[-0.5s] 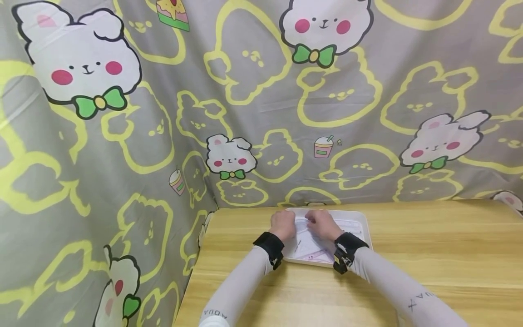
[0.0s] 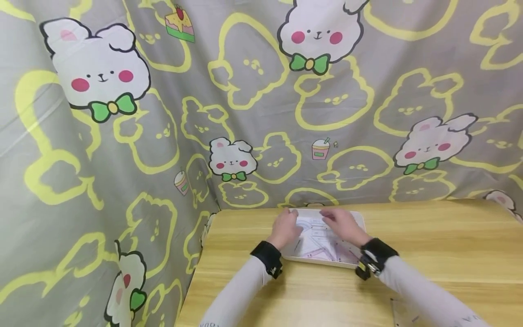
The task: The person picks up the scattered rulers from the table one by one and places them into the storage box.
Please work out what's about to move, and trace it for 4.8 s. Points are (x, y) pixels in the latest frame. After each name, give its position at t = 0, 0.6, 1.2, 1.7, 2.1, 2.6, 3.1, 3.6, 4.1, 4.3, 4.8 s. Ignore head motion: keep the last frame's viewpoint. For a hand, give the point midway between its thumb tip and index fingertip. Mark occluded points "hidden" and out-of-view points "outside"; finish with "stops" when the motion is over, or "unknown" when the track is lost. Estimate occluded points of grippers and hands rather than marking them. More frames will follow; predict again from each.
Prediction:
clear triangular set square: (404, 312) (404, 312) (402, 313) (403, 314) (386, 313) (336, 247) (309, 236) (300, 239) (299, 242) (300, 242) hidden
left hand: (306, 225) (389, 284) (409, 323) (404, 322) (390, 302) (335, 242) (304, 226) (294, 227) stops
right hand: (329, 216) (404, 270) (410, 313) (405, 315) (401, 306) (352, 244) (320, 227) (308, 228) stops

